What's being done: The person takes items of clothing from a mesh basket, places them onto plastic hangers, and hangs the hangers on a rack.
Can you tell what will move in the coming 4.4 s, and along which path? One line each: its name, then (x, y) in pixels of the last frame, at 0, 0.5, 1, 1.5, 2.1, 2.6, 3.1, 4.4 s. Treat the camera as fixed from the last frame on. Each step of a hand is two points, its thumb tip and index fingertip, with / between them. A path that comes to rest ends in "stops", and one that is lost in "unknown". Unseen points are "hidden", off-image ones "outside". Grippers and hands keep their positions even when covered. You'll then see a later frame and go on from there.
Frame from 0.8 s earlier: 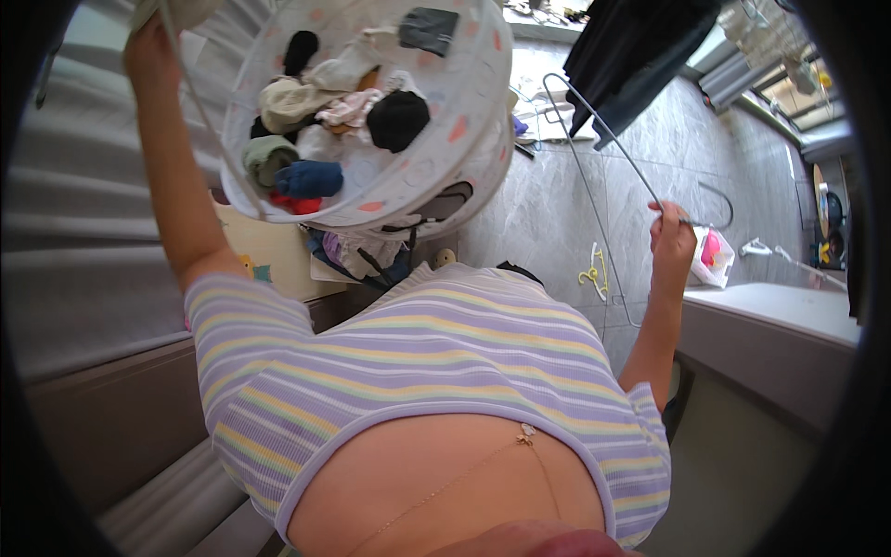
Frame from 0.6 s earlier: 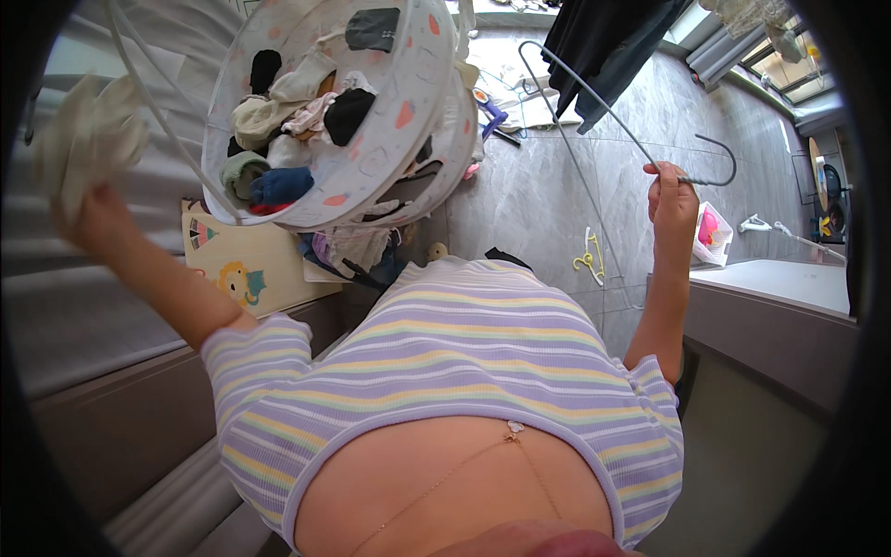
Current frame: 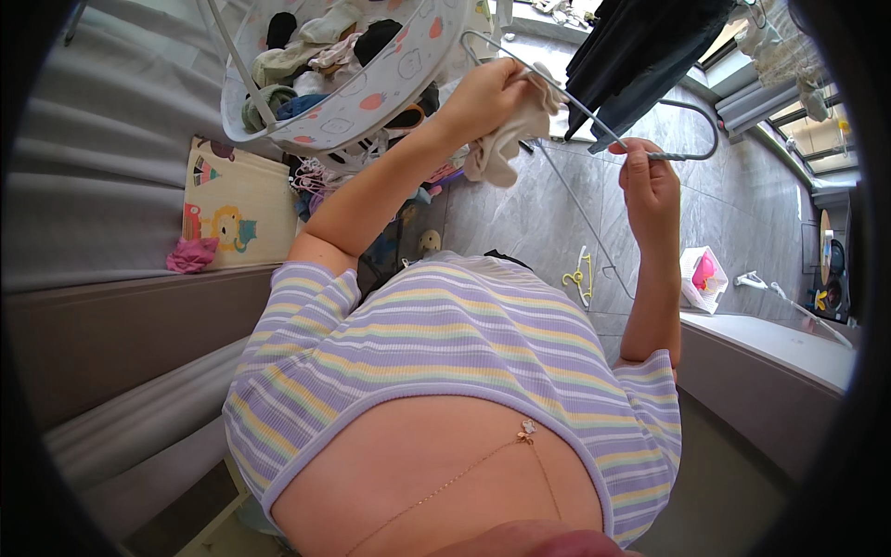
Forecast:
gray-blue wire hanger: (599, 164) (587, 165) (577, 183) (582, 176) (564, 153) (563, 144) (532, 131) (599, 165)
small cream garment: (512, 128) (508, 101) (508, 143) (498, 149) (520, 147) (523, 157) (526, 147) hidden
left hand: (524, 87)/(525, 77) (514, 56)/(512, 54) (510, 98)/(497, 97) (502, 103)/(492, 102) (517, 110)/(526, 104) (497, 114)/(526, 115) (527, 142)/(535, 126) outside
right hand: (635, 145)/(614, 152) (617, 150)/(596, 164) (610, 159)/(591, 174) (618, 153)/(599, 169) (552, 151)/(558, 151) (554, 159)/(562, 140) (523, 164)/(539, 143) (627, 158)/(613, 153)

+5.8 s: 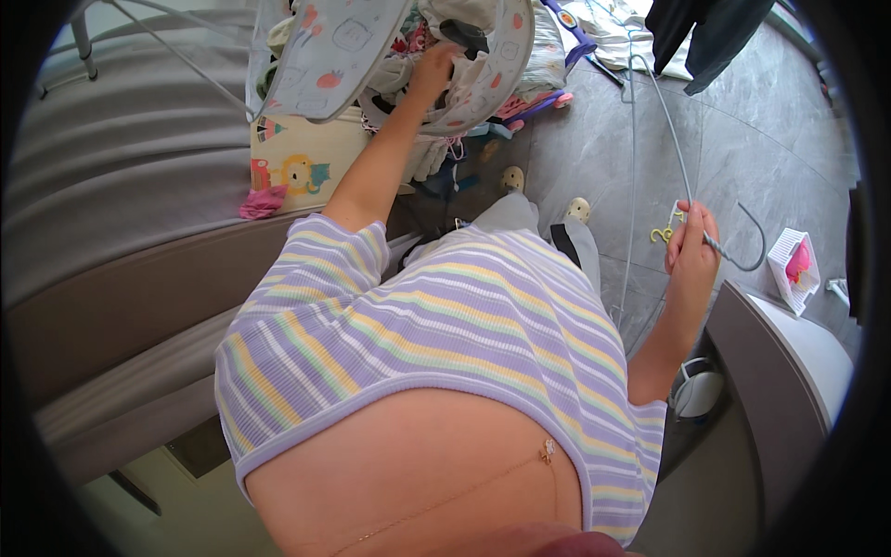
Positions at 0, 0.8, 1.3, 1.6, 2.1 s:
gray-blue wire hanger: (665, 209) (667, 215) (661, 213) (656, 205) (629, 228)
left hand: (450, 57)/(452, 44) (379, 110)/(361, 92) (325, 89)/(302, 81) (389, 83)/(367, 68) (388, 148)/(401, 145)
right hand: (698, 207)/(678, 205) (693, 214)/(676, 214) (691, 208)/(674, 207) (685, 199)/(667, 202) (651, 218)/(637, 223)

